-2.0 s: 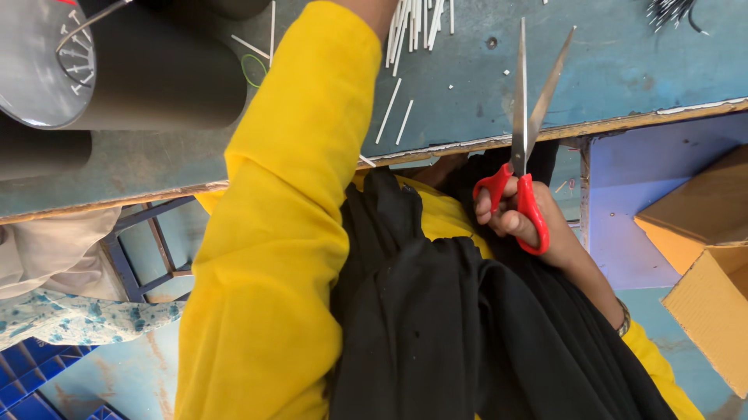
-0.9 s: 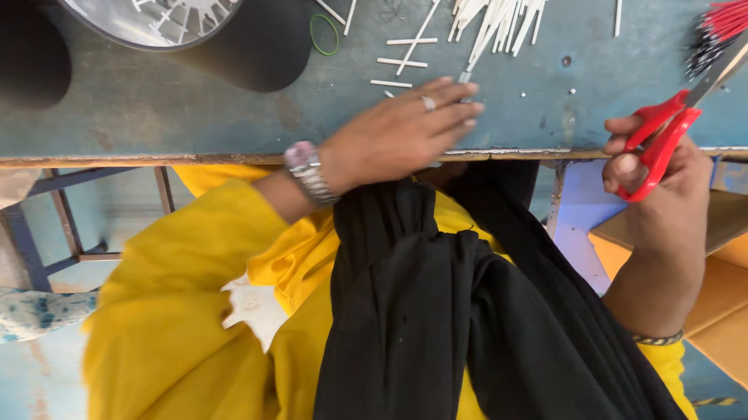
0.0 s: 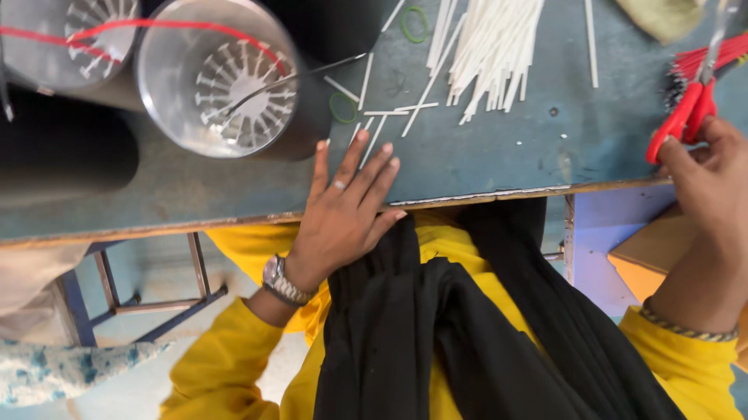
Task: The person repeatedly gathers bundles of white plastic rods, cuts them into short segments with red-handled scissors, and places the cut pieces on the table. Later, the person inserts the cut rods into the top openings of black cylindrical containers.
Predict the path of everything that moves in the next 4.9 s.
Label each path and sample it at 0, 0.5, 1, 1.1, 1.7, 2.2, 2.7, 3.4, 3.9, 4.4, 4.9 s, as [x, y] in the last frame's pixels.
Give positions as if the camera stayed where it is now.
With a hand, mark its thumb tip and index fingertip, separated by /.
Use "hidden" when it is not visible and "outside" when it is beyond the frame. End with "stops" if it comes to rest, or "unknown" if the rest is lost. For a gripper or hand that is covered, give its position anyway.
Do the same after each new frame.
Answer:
red-handled scissors: [705, 76] outside outside stops
black cylindrical container with wires: [234, 84] [234, 84] [232, 122] [230, 162] [463, 172] stops
long white plastic rod: [591, 42] [591, 42] [591, 42] [591, 42] [591, 42] [588, 22] [620, 54] [635, 74] outside outside [616, 106]
short white rod piece: [357, 162] [324, 171] stops
left hand: [403, 216]/[396, 165] [291, 154]/[229, 126] [289, 185]/[243, 206] [302, 234]/[249, 251] [477, 248]/[453, 201] [473, 205]/[482, 186] [476, 201]/[482, 184] [523, 205]/[523, 206] [522, 192]/[522, 173] [445, 179]/[438, 167] [418, 173]/[396, 168]
right hand: [659, 144]/[664, 137] outside outside outside [542, 114]/[545, 86] [589, 24]/[599, 23] [602, 51]/[604, 41] [584, 111]/[590, 65] [553, 169]/[574, 151] [492, 163]/[500, 142] [457, 166]/[453, 150]

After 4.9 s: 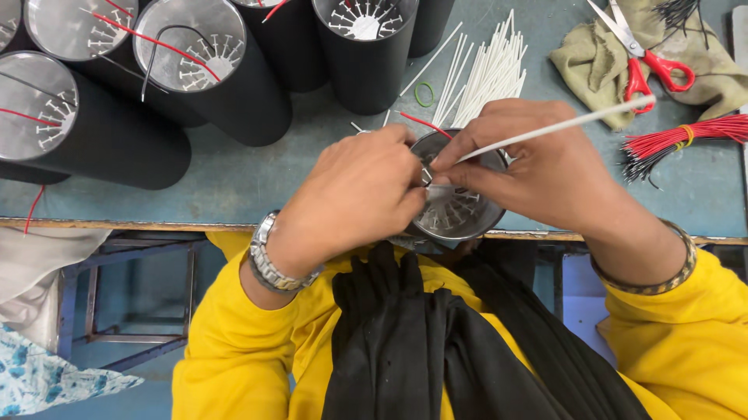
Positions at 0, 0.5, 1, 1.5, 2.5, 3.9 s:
long white plastic rod: [549, 128] [566, 127] [505, 183] [433, 194] hidden hidden
left hand: [418, 188]/[401, 184] [406, 181]/[407, 172] [398, 147]/[408, 126] [353, 182]/[363, 168] [411, 180]/[391, 156] [469, 192]/[456, 177]
right hand: [447, 178]/[445, 164] [464, 173]/[462, 159] [444, 190]/[434, 183] [440, 189]/[426, 182] [416, 203]/[434, 188] [452, 209]/[452, 197]

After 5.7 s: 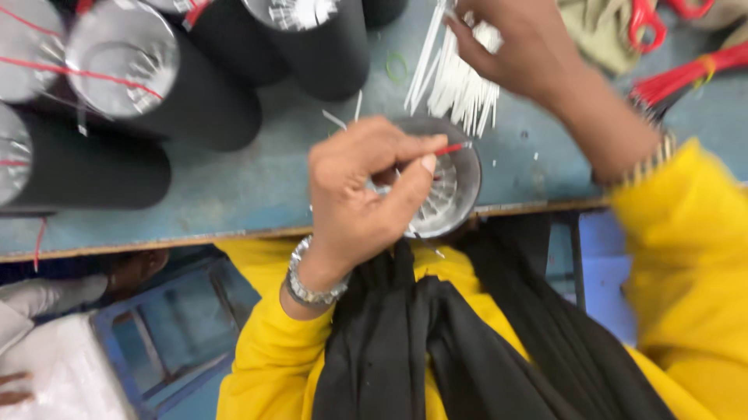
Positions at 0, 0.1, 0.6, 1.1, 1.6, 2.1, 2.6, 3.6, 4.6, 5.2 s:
long white plastic rod: hidden hidden [429, 225] [429, 225] [429, 225] [429, 225] [429, 225] [429, 225] [429, 225] [397, 206]
long white plastic rod: hidden outside [544, 57] [550, 53] [666, 89] [641, 161] [604, 175] [549, 161] [475, 149] [471, 181]
left hand: [425, 158]/[433, 140] [429, 153]/[435, 136] [453, 163]/[455, 149] [451, 159]/[449, 146] [456, 168]/[460, 120] [463, 171]/[456, 160] [445, 181]/[455, 172] [436, 178]/[431, 170] [451, 167]/[436, 159] [388, 148]/[422, 122]
right hand: [442, 28]/outside [516, 19]/outside [523, 88]/[538, 37] [517, 87]/[541, 34] [529, 132]/[562, 113] [528, 142]/[538, 132] [501, 142]/[483, 134] [474, 146]/[472, 137] [449, 179]/[454, 165] [443, 191]/[472, 162]

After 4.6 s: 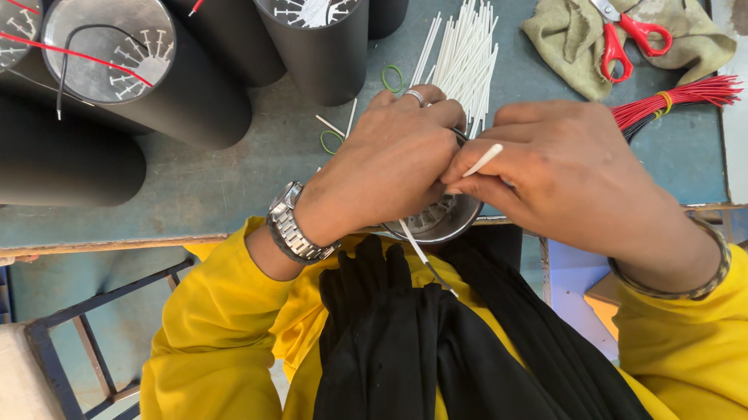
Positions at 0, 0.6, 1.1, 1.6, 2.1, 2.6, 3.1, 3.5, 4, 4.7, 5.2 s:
black cylindrical container with wires: [432, 196] [427, 183] [431, 211] [427, 205] [426, 207] [449, 191] [459, 208] [459, 208] [459, 208] [460, 204] hidden
long white plastic rod: [413, 240] [406, 211] [438, 235] [459, 256] [458, 257] [482, 235] [467, 238] [467, 238] [467, 238] [477, 268] hidden
long white plastic rod: [482, 161] [472, 191] [526, 215] [522, 193] [486, 212] [478, 120] hidden hidden hidden [476, 163] hidden
left hand: [450, 177]/[436, 168] [397, 154]/[431, 132] [432, 305]/[413, 168] [443, 265]/[419, 168] [446, 268]/[419, 171] [468, 252]/[436, 165] [479, 127]/[486, 104] [507, 126]/[505, 115] [522, 131]/[508, 126] [341, 164]/[337, 91] [366, 178]/[358, 155]
right hand: [455, 188]/[460, 175] [445, 200]/[474, 173] [481, 197]/[457, 192] [458, 196]/[459, 184] [462, 222]/[453, 197] [454, 194]/[468, 166] [454, 175]/[459, 134] [458, 174]/[451, 127] [462, 174]/[453, 129] [513, 249]/[509, 222] unknown

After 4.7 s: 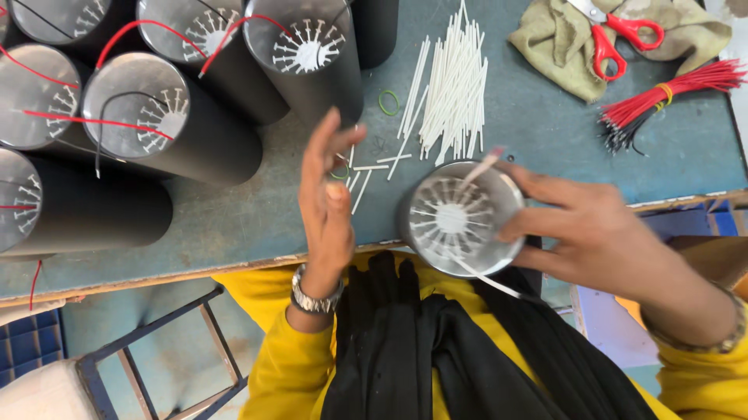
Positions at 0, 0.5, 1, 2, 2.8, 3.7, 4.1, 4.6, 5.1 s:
black cylindrical container with wires: [459, 217] hidden hidden outside stops
black cylindrical container with wires: [306, 56] [306, 56] [320, 65] [417, 232] stops
long white plastic rod: hidden hidden hidden [411, 93] [546, 111] [596, 148] [572, 246] [399, 240] [368, 217]
left hand: [341, 192]/[334, 123] [371, 199]/[361, 179] [349, 72]/[330, 60] [342, 239]/[329, 232] [446, 206]/[444, 209] [451, 206]/[443, 188] [405, 219]/[410, 200] [382, 209]/[394, 181] [343, 219]/[348, 191]

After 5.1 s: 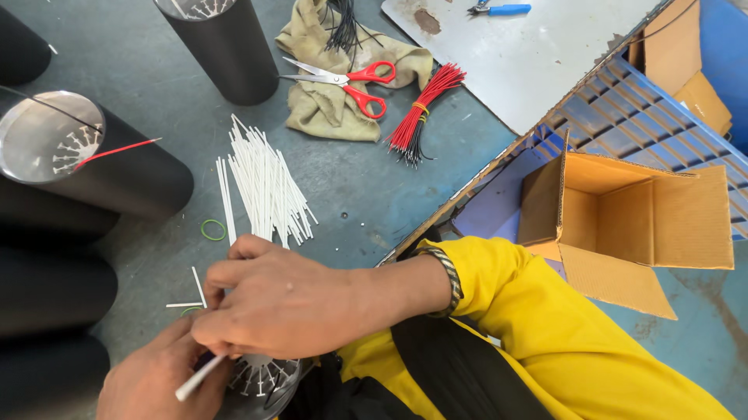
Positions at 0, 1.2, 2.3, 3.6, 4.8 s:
long white plastic rod: [201, 376] [220, 352] hidden [126, 330] [126, 330]
left hand: [229, 356]/[222, 325] [235, 402]/[153, 368] [186, 325]/[163, 341] [247, 320]/[237, 307] [255, 311]/[243, 321]
right hand: [229, 355]/[230, 349] [263, 324]/[255, 312] [254, 313]/[232, 304] [281, 179]/[273, 176] [285, 224]/[271, 200]

